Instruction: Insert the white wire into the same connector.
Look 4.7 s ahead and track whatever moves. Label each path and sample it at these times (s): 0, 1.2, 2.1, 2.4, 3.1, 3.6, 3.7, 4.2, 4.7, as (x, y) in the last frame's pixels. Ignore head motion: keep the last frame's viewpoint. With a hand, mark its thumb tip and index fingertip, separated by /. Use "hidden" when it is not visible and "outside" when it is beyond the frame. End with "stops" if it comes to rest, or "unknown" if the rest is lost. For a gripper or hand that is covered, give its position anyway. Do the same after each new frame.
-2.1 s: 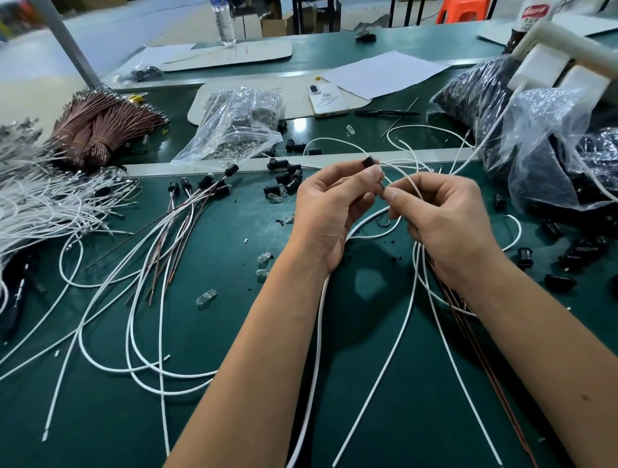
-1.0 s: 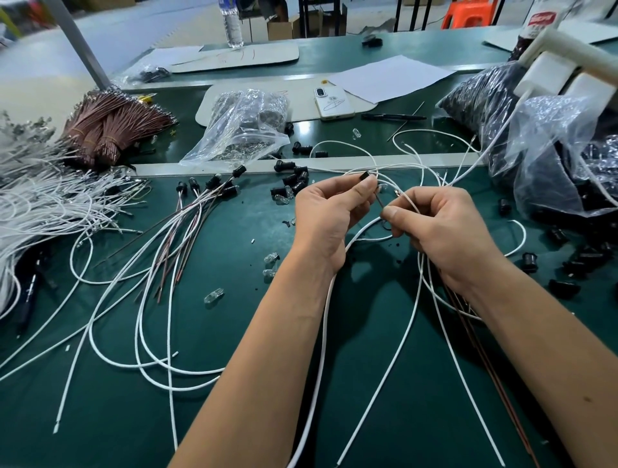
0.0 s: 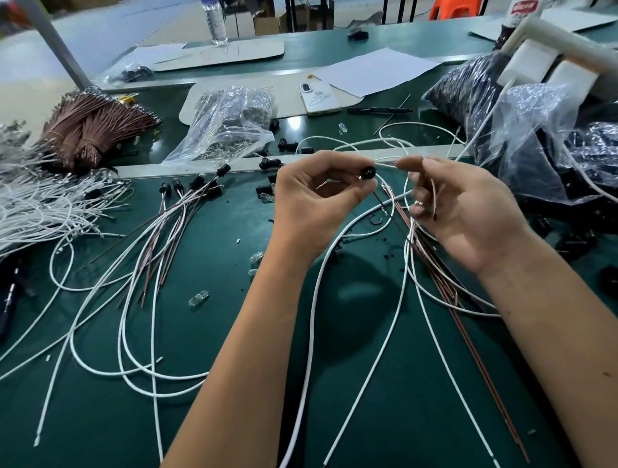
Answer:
black connector with brown wire: (368, 173) (370, 162) (369, 163) (368, 166) (376, 178) (378, 183) (378, 181) (372, 168) (369, 168)
white wire: (431, 181) (408, 174) (412, 170) (413, 174) (411, 183) (411, 186) (410, 185) (413, 173) (404, 176)
left hand: (372, 190)/(365, 167) (372, 185)/(370, 164) (378, 183)/(380, 170) (379, 184)/(375, 172) (371, 182)/(371, 176) (376, 186)/(374, 182) (374, 183)/(371, 179) (381, 184)/(370, 171) (380, 184)/(369, 172)
right hand: (423, 167)/(397, 167) (376, 187)/(378, 179) (380, 181)/(384, 183) (377, 182)/(382, 185) (383, 186)/(381, 191) (384, 187)/(383, 190) (380, 188)/(381, 190) (383, 183)/(387, 184) (383, 185)/(386, 181)

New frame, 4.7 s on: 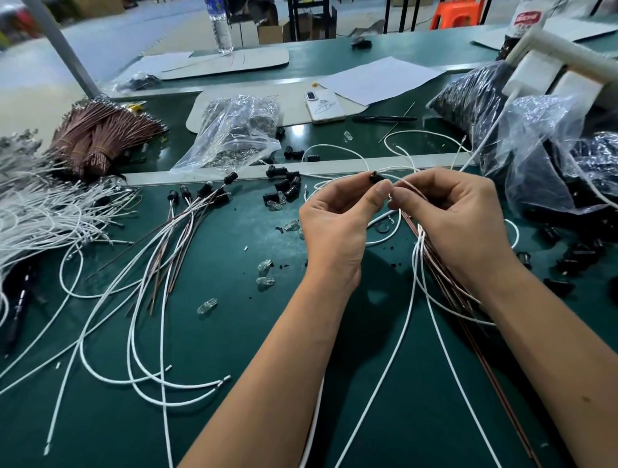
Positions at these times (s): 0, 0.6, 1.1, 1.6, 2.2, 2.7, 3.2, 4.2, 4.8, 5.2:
black connector with brown wire: (377, 178) (394, 175) (401, 175) (390, 170) (388, 171) (386, 173) (382, 172) (389, 173) (384, 173) (382, 177)
left hand: (388, 193)/(376, 182) (400, 196)/(390, 177) (403, 197)/(395, 167) (390, 189)/(388, 174) (393, 188)/(388, 175) (391, 188)/(387, 180) (387, 188)/(385, 178) (394, 190)/(390, 179) (389, 189)/(385, 179) (384, 190)/(381, 182)
right hand: (390, 195)/(393, 191) (398, 196)/(395, 190) (398, 193)/(390, 181) (396, 194)/(399, 200) (397, 194)/(403, 199) (401, 198)/(405, 205) (401, 197)/(408, 205) (403, 195)/(405, 202) (400, 197)/(404, 205) (399, 201)/(405, 206)

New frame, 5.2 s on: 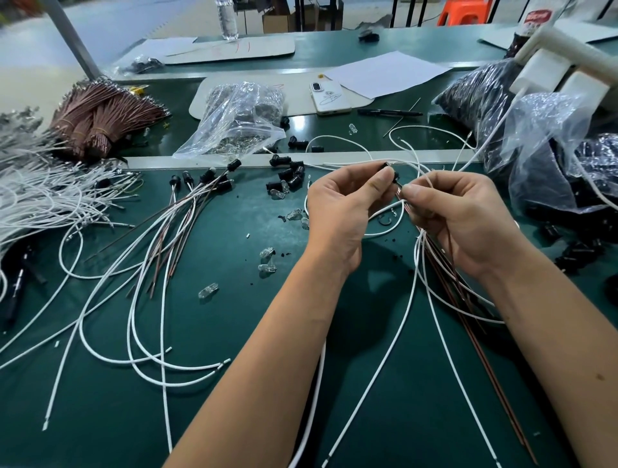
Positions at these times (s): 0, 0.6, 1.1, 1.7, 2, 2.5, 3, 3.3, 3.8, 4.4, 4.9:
black connector with brown wire: (388, 168) (382, 175) (371, 177) (368, 174) (385, 186) (388, 185) (387, 184) (387, 186) (389, 184) (385, 184) hidden
white wire: (427, 178) (419, 182) (414, 186) (417, 189) (445, 186) (450, 156) (468, 139) (469, 139) (467, 139) (470, 138) (367, 148)
left hand: (389, 181)/(387, 173) (391, 189)/(386, 182) (385, 189)/(378, 183) (378, 184)/(373, 179) (391, 203)/(389, 182) (392, 204)/(388, 185) (390, 203)/(387, 185) (392, 204)/(389, 187) (397, 203)/(391, 186) (383, 177)/(390, 182) (300, 181)/(305, 184)
right hand: (405, 192)/(410, 198) (397, 197)/(405, 204) (390, 202)/(401, 209) (389, 197)/(396, 207) (438, 165)/(421, 172) (462, 134)/(442, 151) (449, 136)/(433, 158) (445, 141)/(430, 161) (444, 140)/(429, 161) (449, 148)/(429, 162) (485, 137)/(466, 147)

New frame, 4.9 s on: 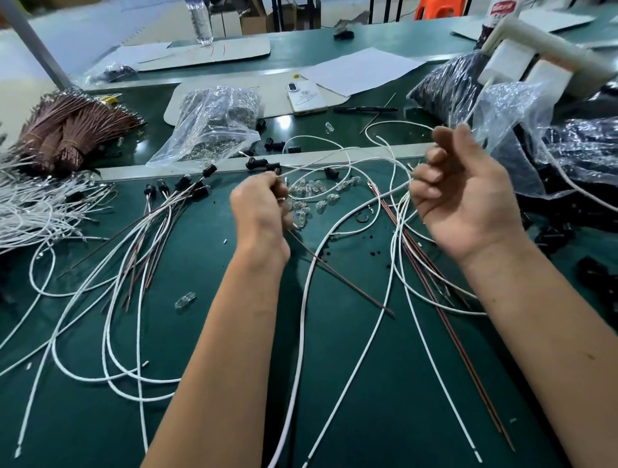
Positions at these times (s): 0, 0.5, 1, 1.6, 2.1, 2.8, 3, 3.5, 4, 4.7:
black connector with brown wire: hidden hidden hidden hidden (292, 185) (351, 189) (350, 190) (354, 195) (364, 199) (371, 199)
white wire: (338, 147) (328, 141) (328, 166) (355, 141) (399, 162) (397, 231) (398, 232) (397, 234) (396, 236) (398, 229)
left hand: (274, 183)/(278, 187) (212, 186)/(223, 194) (219, 182)/(232, 190) (245, 169)/(257, 180) (295, 186)/(286, 162) (356, 204)/(352, 188) (353, 204)/(353, 187) (356, 210)/(357, 194) (363, 214)/(364, 196) (371, 214)/(370, 198)
right hand: (450, 130)/(432, 141) (483, 152)/(454, 164) (376, 227)/(356, 215) (418, 153)/(394, 160) (411, 163)/(409, 156) (378, 176)/(379, 182) (380, 178)/(381, 184) (376, 186)/(379, 195) (377, 187)/(380, 196) (379, 182)/(379, 188)

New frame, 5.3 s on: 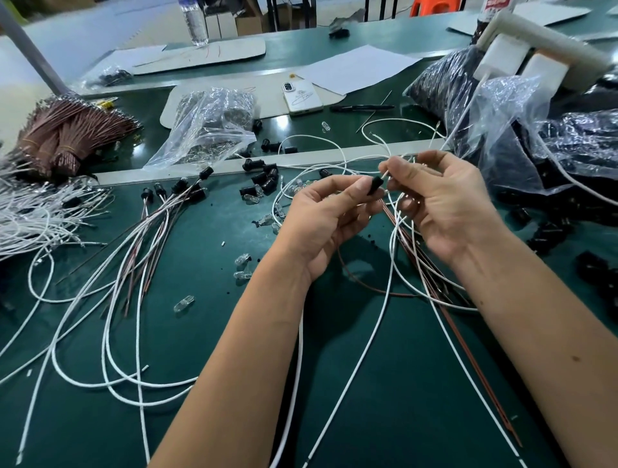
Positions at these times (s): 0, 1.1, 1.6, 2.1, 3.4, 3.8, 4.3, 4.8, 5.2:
black connector with brown wire: (375, 184) (376, 181) (375, 175) (379, 178) (383, 173) (377, 172) (377, 174) (373, 174) (360, 174)
white wire: (398, 207) (399, 155) (401, 148) (409, 145) (424, 146) (422, 147) (425, 151) (434, 129) (435, 133)
left hand: (370, 185)/(373, 186) (368, 184)/(373, 189) (370, 185)/(370, 182) (373, 187)/(372, 184) (372, 179)/(384, 191) (369, 173)/(378, 193) (369, 178)/(379, 194) (371, 189)/(361, 179) (363, 192)/(359, 171)
right hand: (393, 160)/(415, 152) (391, 160)/(385, 165) (384, 155)/(391, 161) (388, 154)/(394, 160) (395, 160)/(390, 164) (394, 158)/(390, 160) (394, 159)/(387, 165) (413, 140)/(410, 149) (393, 147)/(394, 155)

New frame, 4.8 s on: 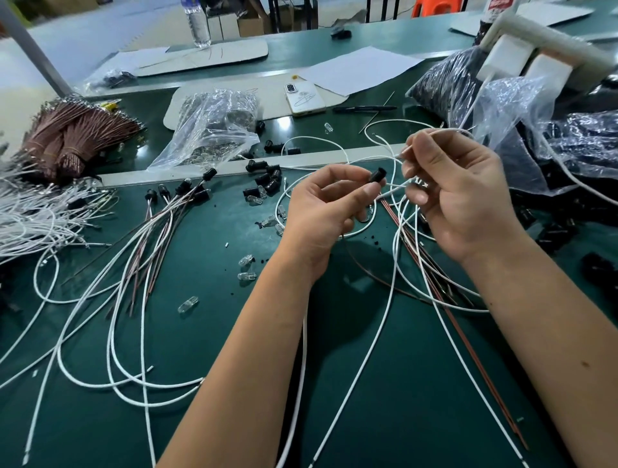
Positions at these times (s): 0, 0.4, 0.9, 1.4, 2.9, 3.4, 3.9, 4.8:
black connector with brown wire: (378, 176) (365, 176) (367, 177) (364, 171) (354, 167) (378, 195) stops
white wire: (439, 130) (440, 134) (440, 140) (447, 136) (458, 148) (464, 153) (463, 156) (457, 159)
left hand: (375, 190)/(365, 180) (367, 193)/(363, 172) (370, 194)/(366, 174) (369, 189)/(365, 167) (359, 185)/(361, 173) (375, 209)/(369, 206) (374, 206)/(368, 204) (370, 201)/(386, 198)
right hand: (417, 141)/(415, 150) (397, 149)/(399, 156) (379, 158)/(382, 146) (384, 152)/(388, 150) (385, 160)/(389, 164) (389, 165)/(391, 170) (385, 169)/(389, 172) (386, 175)/(382, 181)

